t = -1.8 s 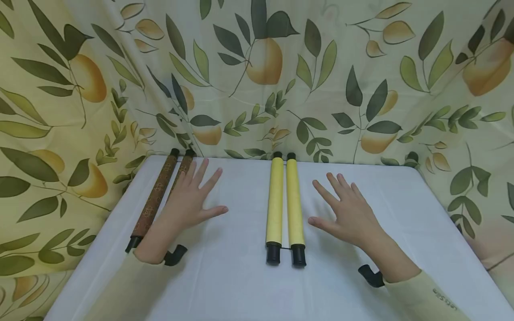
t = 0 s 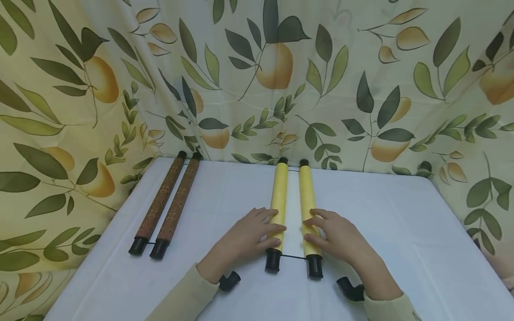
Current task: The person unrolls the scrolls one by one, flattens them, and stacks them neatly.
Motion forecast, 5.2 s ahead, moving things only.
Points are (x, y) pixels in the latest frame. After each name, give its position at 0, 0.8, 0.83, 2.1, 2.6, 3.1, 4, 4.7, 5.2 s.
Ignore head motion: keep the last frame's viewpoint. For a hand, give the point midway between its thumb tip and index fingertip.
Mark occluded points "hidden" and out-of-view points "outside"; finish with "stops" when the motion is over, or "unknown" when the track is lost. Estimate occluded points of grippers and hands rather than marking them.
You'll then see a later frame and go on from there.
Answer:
left hand: (291, 235) (287, 230) (287, 230) (279, 221) (274, 219) (273, 222) (268, 222) (265, 222) (263, 219)
right hand: (313, 232) (318, 229) (319, 229) (323, 229) (327, 226) (332, 226) (337, 226) (341, 225) (344, 226)

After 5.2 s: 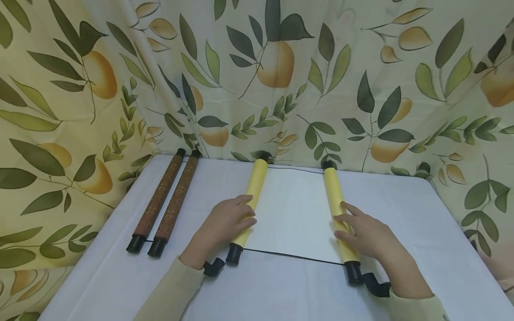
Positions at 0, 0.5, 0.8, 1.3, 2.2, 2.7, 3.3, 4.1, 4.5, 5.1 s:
left hand: (262, 219) (260, 218) (258, 218) (254, 219) (246, 213) (244, 218) (243, 218) (238, 221) (235, 218) (228, 217)
right hand: (343, 227) (351, 229) (351, 230) (355, 233) (362, 235) (364, 239) (369, 240) (374, 240) (374, 242) (379, 244)

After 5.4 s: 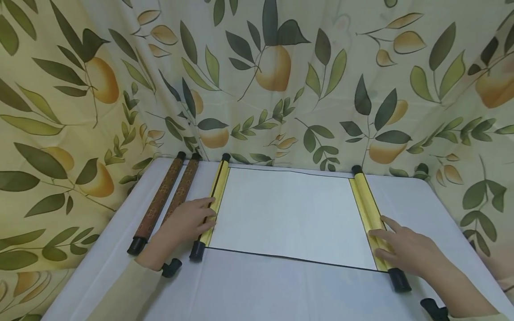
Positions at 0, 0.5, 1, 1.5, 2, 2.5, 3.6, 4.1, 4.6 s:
brown patterned scroll with black ends: (169, 202) (169, 202) (169, 202) (169, 202) (169, 202) (168, 201) (175, 203) (208, 198) (246, 199)
left hand: (225, 219) (219, 218) (217, 220) (213, 214) (164, 202) (164, 206) (181, 198) (214, 196) (254, 198)
right hand: (381, 246) (382, 247) (386, 242) (375, 237) (283, 220) (199, 197) (190, 198) (221, 194) (259, 197)

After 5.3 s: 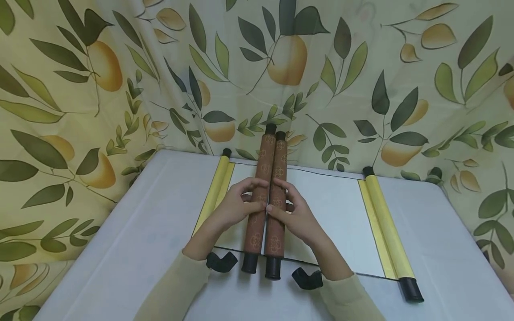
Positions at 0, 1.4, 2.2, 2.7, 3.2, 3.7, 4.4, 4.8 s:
left hand: (274, 195) (273, 192) (269, 187) (266, 186) (264, 184) (262, 182) (259, 180) (258, 179)
right hand: (281, 193) (289, 193) (294, 192) (294, 192) (296, 192) stops

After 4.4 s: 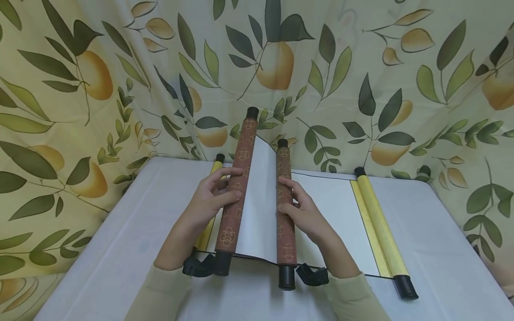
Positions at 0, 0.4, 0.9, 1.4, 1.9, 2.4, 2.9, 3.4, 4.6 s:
brown patterned scroll with black ends: (260, 198) (260, 197) (258, 196) (256, 196) (255, 195) (253, 194) (250, 194) (249, 192) (244, 191)
left hand: (250, 183) (249, 182) (243, 180) (240, 178) (237, 175) (234, 173) (227, 169) (222, 169) (213, 165)

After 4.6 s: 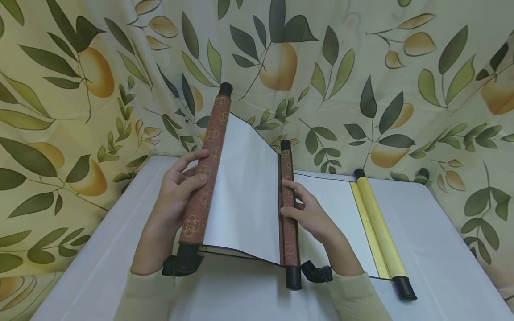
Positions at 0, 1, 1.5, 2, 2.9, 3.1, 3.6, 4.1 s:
brown patterned scroll with black ends: (247, 191) (239, 189) (252, 202) (258, 208) (260, 210) stops
left hand: (217, 164) (203, 160) (215, 179) (224, 199) (219, 201) (217, 203) (213, 201) (208, 200)
right hand: (291, 195) (292, 195) (316, 197) (320, 198) (327, 197) (327, 197) (330, 199) (333, 201)

